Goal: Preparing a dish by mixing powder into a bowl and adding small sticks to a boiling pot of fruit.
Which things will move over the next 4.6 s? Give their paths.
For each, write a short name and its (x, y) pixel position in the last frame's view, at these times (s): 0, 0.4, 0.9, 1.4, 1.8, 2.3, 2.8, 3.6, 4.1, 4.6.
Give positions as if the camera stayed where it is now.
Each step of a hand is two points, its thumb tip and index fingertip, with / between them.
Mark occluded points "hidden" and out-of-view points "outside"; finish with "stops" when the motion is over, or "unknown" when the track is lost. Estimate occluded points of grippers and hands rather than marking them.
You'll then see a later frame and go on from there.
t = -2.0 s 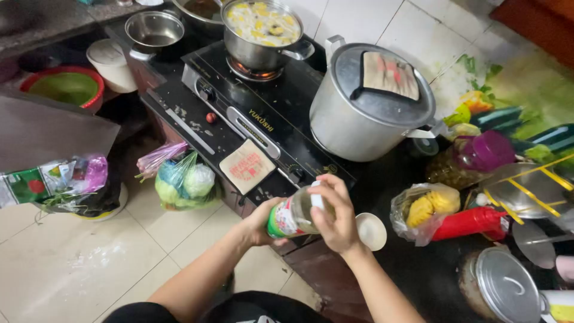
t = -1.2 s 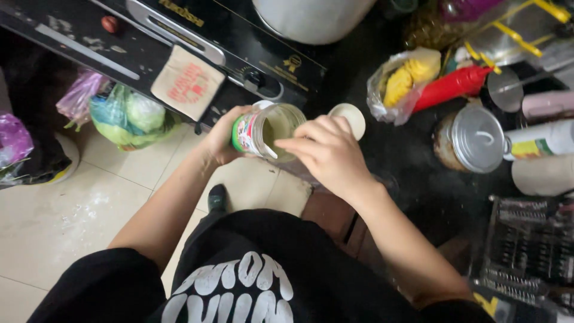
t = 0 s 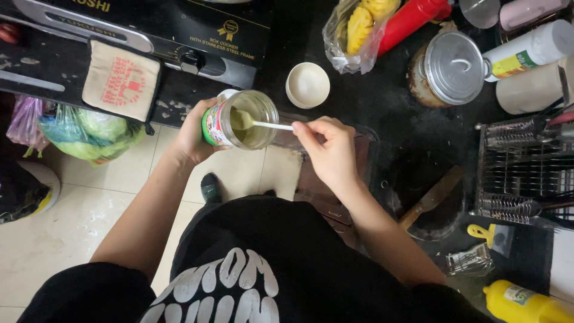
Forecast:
clear jar with green label: (238, 121) (242, 110) (243, 110) (229, 114) (233, 115) (244, 114) (242, 118) (231, 115) (234, 118) (247, 123)
white jar lid: (227, 94) hidden hidden hidden hidden hidden (225, 98) (211, 102) (215, 104) (233, 101)
white plastic spoon: (266, 125) (292, 108) (332, 87) (331, 89) (333, 89) (326, 91) (277, 111) (324, 91) (335, 88) (276, 117)
left hand: (213, 97)/(235, 104) (213, 100)/(234, 105) (214, 106)/(234, 111) (202, 111)/(224, 115) (205, 112)/(226, 116) (216, 108)/(235, 114) (214, 103)/(236, 107) (202, 107)/(223, 111) (206, 110)/(225, 114) (220, 105)/(240, 110)
right hand: (296, 126)/(300, 129) (327, 117)/(323, 122) (354, 94)/(352, 100) (347, 97)/(349, 106) (358, 99)/(353, 103) (361, 102)/(355, 105) (305, 118)/(312, 123) (351, 103)/(344, 108) (348, 101)/(351, 105) (301, 121)/(313, 128)

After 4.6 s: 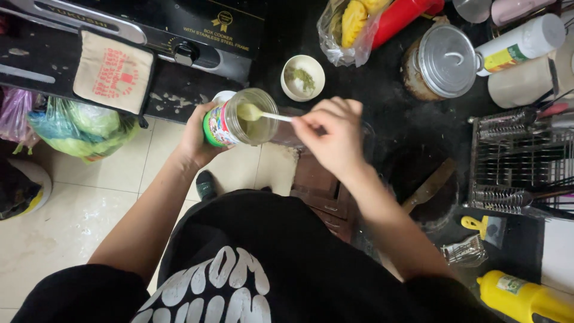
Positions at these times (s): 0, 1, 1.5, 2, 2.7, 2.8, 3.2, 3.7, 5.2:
clear jar with green label: (239, 119) (230, 116) (229, 110) (227, 108) (269, 124) (277, 133) (345, 141) (465, 204) outside
white jar lid: (223, 97) (212, 97) (208, 95) (206, 94) (311, 125) (328, 130) (405, 152) (495, 227) hidden
white plastic spoon: (269, 115) (265, 120) (284, 106) (330, 81) (289, 128) (295, 133) (357, 153) hidden hidden
left hand: (210, 101)/(231, 106) (201, 104)/(223, 106) (199, 102)/(220, 105) (197, 101)/(220, 104) (249, 109)/(269, 119) (265, 116)/(287, 133) (331, 126)/(347, 149) (457, 192)/(463, 173) outside
right hand: (295, 119)/(307, 127) (289, 122)/(299, 130) (320, 110)/(317, 115) (336, 91)/(340, 96) (317, 137)/(321, 105) (328, 151)/(340, 99) (403, 158)/(425, 120) (528, 206)/(497, 185) unknown

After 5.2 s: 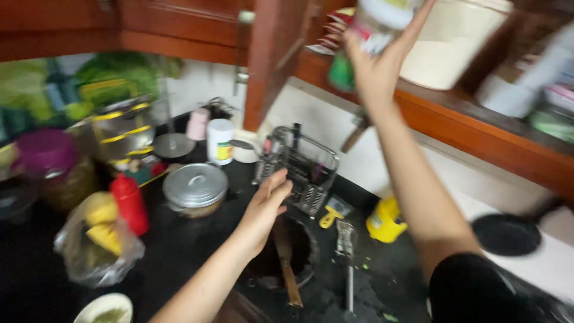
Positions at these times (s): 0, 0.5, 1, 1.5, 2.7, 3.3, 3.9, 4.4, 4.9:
pink snack packet: (562, 92) (562, 92) (562, 92) (562, 92) (562, 92) (562, 92) (531, 47) (468, 53) (425, 68)
clear plastic box of green-and-white sticks: (554, 118) (554, 118) (554, 118) (554, 118) (554, 118) (554, 118) (501, 70) (493, 64) (485, 58)
left hand: (284, 183)/(280, 168) (132, 285)/(139, 270) outside unknown

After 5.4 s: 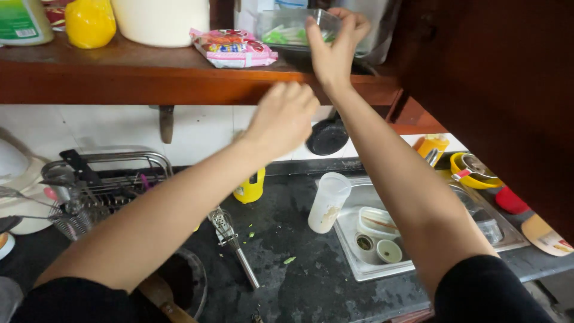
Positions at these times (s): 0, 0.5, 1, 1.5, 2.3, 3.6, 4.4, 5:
clear plastic box of green-and-white sticks: (298, 31) (286, 25) (184, 230) hidden hidden hidden hidden hidden
left hand: (306, 116)/(306, 108) (345, 106)/(353, 86) (90, 284)/(184, 191) unknown
right hand: (311, 20)/(335, 10) (310, 12)/outside (234, 260)/(269, 203) unknown

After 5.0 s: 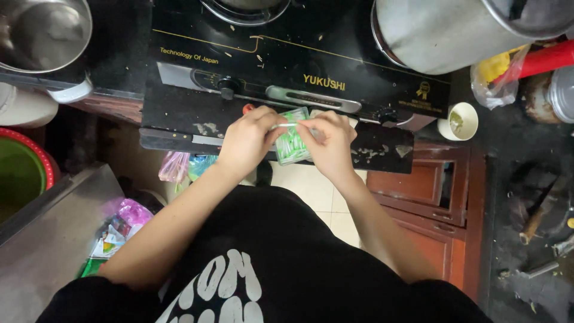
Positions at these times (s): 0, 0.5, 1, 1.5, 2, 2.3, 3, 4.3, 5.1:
small white stick tube: (286, 126) (266, 118) (247, 113) (230, 109) (232, 111) (237, 105) (213, 105) outside (39, 10)
tiny green tube cap: hidden hidden (253, 112) (237, 106) (241, 105) (246, 99) hidden hidden hidden
left hand: (284, 131)/(283, 124) (255, 126)/(257, 118) (237, 124)/(238, 116) (221, 115)/(221, 113) (226, 105)/(238, 122) (228, 102)/(242, 114) (203, 109)/(219, 119) outside (25, 24)/(28, 12)
right hand: (298, 129)/(302, 124) (275, 121)/(277, 116) (259, 116)/(258, 109) (241, 110)/(240, 103) (242, 112)/(238, 103) (252, 104)/(248, 96) outside (63, 294)/(71, 279) (106, 51)/(100, 33)

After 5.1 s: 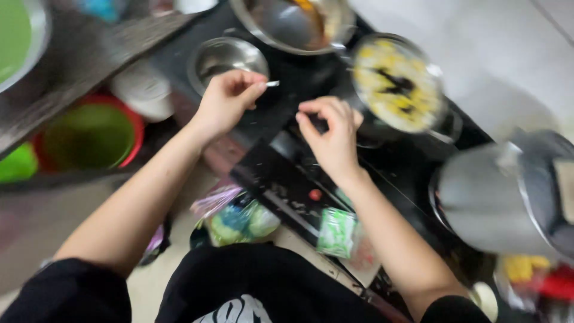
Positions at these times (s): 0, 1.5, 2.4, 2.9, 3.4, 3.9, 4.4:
small white stick tube: (272, 84) (459, 80) (452, 81) hidden hidden hidden hidden
left hand: (263, 86)/(264, 82) (453, 83)/(455, 80) (442, 80)/(446, 82) (432, 74)/(428, 70) (232, 178)/(234, 172) (113, 274)/(117, 272) (188, 210)/(194, 207)
right hand: (298, 119)/(304, 111) (434, 97)/(442, 104) (427, 97)/(439, 98) (433, 116)/(444, 115) (330, 176)/(331, 179) (250, 174)/(248, 177) (329, 182)/(330, 179)

